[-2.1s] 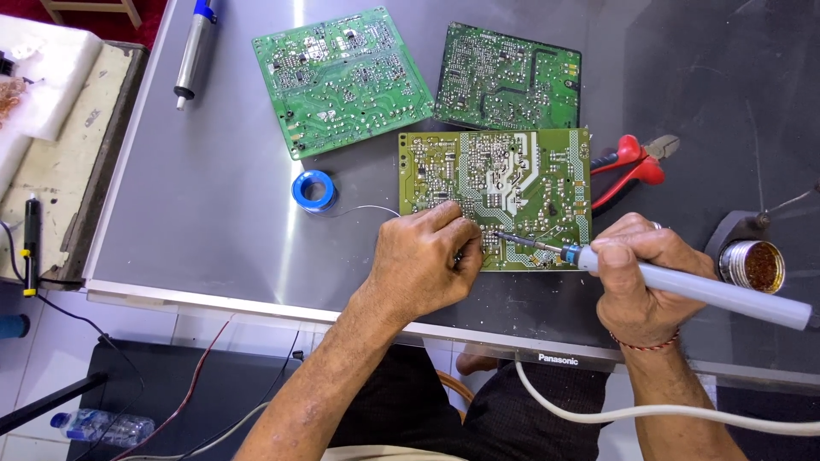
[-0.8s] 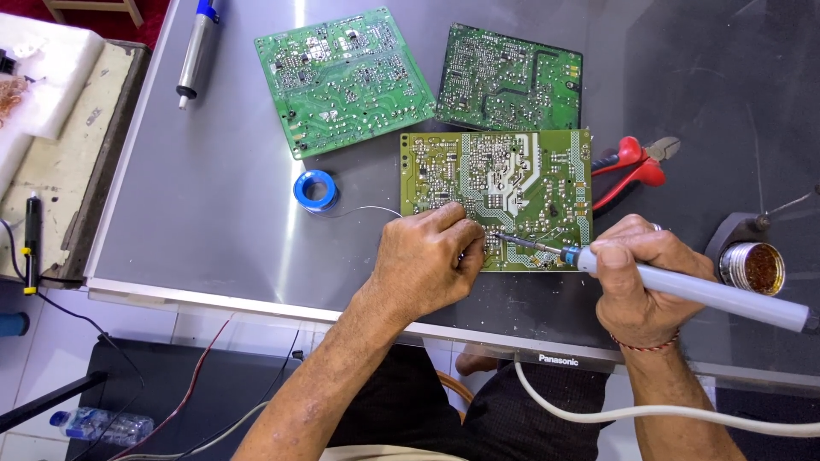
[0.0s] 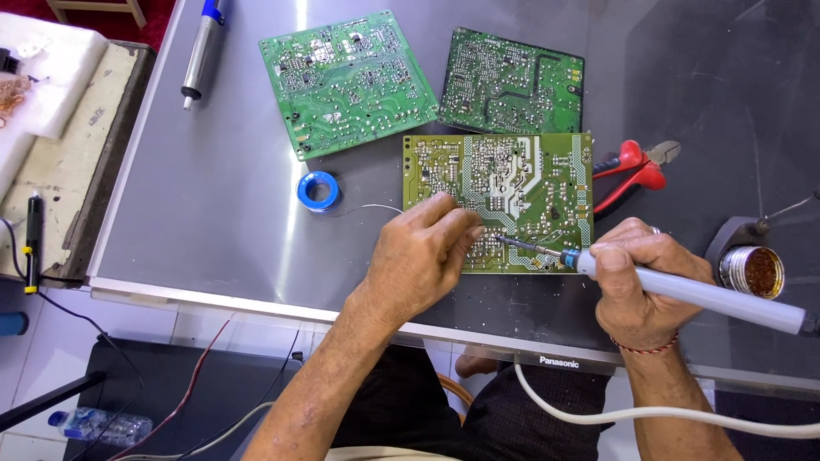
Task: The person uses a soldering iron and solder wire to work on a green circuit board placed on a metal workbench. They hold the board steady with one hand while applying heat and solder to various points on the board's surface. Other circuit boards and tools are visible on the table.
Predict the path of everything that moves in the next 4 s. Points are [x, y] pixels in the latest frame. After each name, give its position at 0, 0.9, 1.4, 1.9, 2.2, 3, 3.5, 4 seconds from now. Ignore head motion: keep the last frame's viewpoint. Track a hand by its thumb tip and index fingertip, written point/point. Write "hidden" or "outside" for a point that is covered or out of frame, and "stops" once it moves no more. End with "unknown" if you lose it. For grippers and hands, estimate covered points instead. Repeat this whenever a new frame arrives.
left hand: [478, 227]/[476, 225] [451, 227]/[471, 225] [444, 231]/[470, 224] [454, 224]/[470, 223] stops

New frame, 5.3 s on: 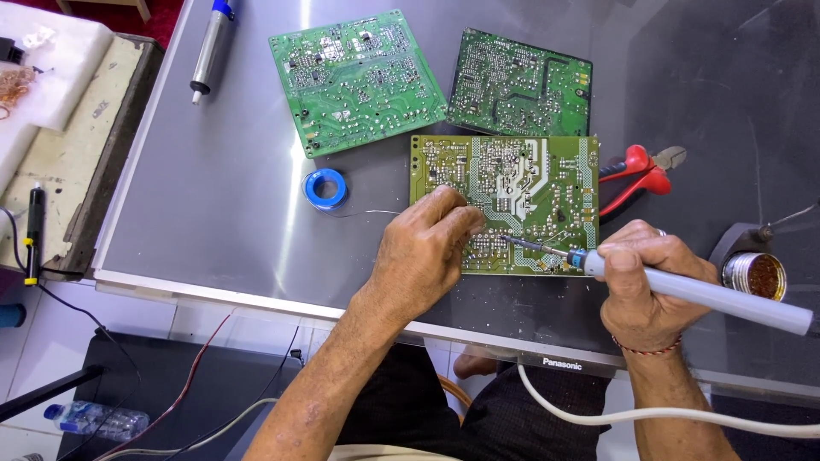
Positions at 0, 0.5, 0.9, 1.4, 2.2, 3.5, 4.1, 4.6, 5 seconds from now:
left hand: [460, 220]/[476, 219] [454, 220]/[479, 221] [461, 222]/[480, 222] [452, 223]/[478, 223] [496, 220]/[491, 218] [496, 220]/[492, 221] stops
right hand: [615, 249]/[615, 263] [617, 246]/[618, 263] [619, 247]/[618, 262] [626, 245]/[622, 257] [632, 241]/[629, 258] [631, 245]/[631, 263] stops

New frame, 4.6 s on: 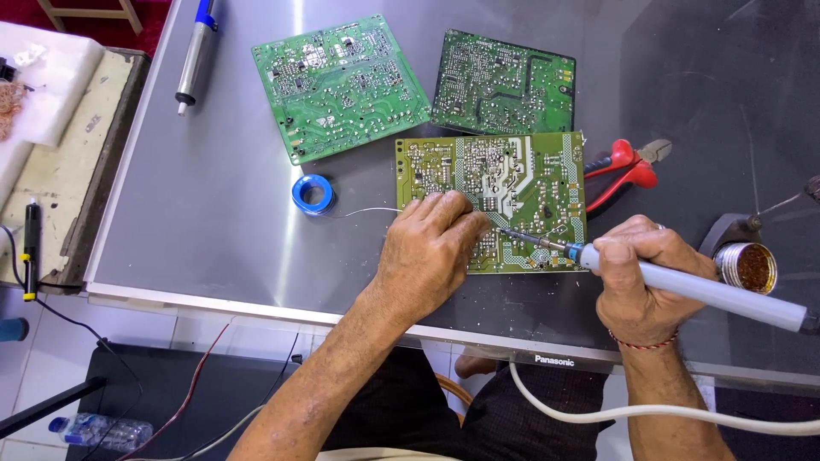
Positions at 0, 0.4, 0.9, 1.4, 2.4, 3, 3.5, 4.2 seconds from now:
soldering iron with light blue handle: [652, 275] [653, 277] [652, 276] [653, 275] [655, 278] [654, 279] [653, 279] [685, 271]
piece of solder wire: [391, 209] [392, 210] [392, 210] [393, 212] [392, 212] [392, 213] [392, 213] [465, 206]
left hand: [487, 223]/[483, 219] [483, 223]/[483, 220] [484, 224]/[482, 222] [478, 226]/[484, 224] [484, 229]/[485, 226] [484, 228]/[483, 229] [486, 228]/[482, 228] [467, 214]/[458, 216]
right hand: [613, 240]/[612, 257] [611, 241]/[613, 261] [613, 241]/[611, 259] [613, 239]/[613, 256] [614, 241]/[612, 258] [616, 243]/[614, 260] [612, 243]/[610, 260] [659, 240]/[653, 254]

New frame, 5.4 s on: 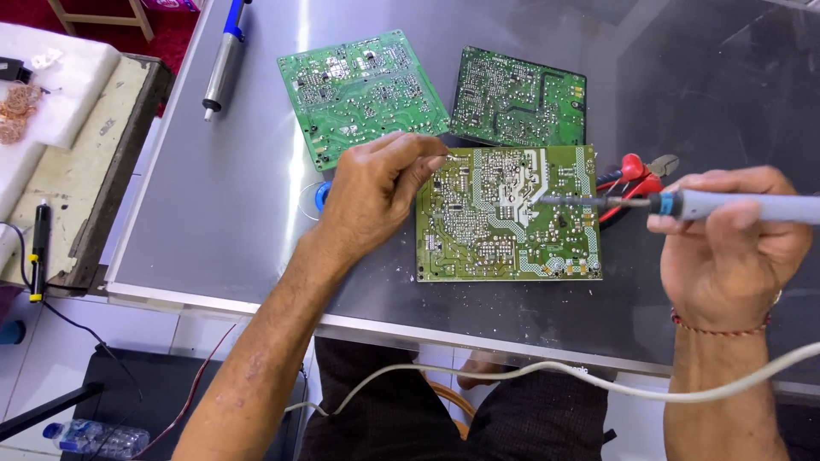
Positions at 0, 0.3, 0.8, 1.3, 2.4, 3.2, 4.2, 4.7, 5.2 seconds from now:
soldering iron with light blue handle: [730, 207] [729, 150] [683, 164] [690, 165] [635, 179] [618, 170] [605, 144] [598, 150] [595, 150]
piece of solder wire: [456, 155] [496, 145] [485, 140] [477, 142] [444, 116] [437, 133] [447, 139] stops
left hand: [441, 160]/[441, 157] [481, 140]/[473, 147] [464, 151]/[468, 144] [454, 144]/[454, 148] [427, 112]/[425, 123] [425, 132]/[416, 139] [433, 142]/[422, 148] stops
right hand: [737, 209]/[705, 190] [708, 140]/[701, 147] [656, 153]/[648, 161] [664, 152]/[656, 160] [608, 165]/[598, 166] [591, 153]/[585, 155] [569, 120]/[570, 141] [557, 128]/[559, 145] [556, 128]/[554, 144]

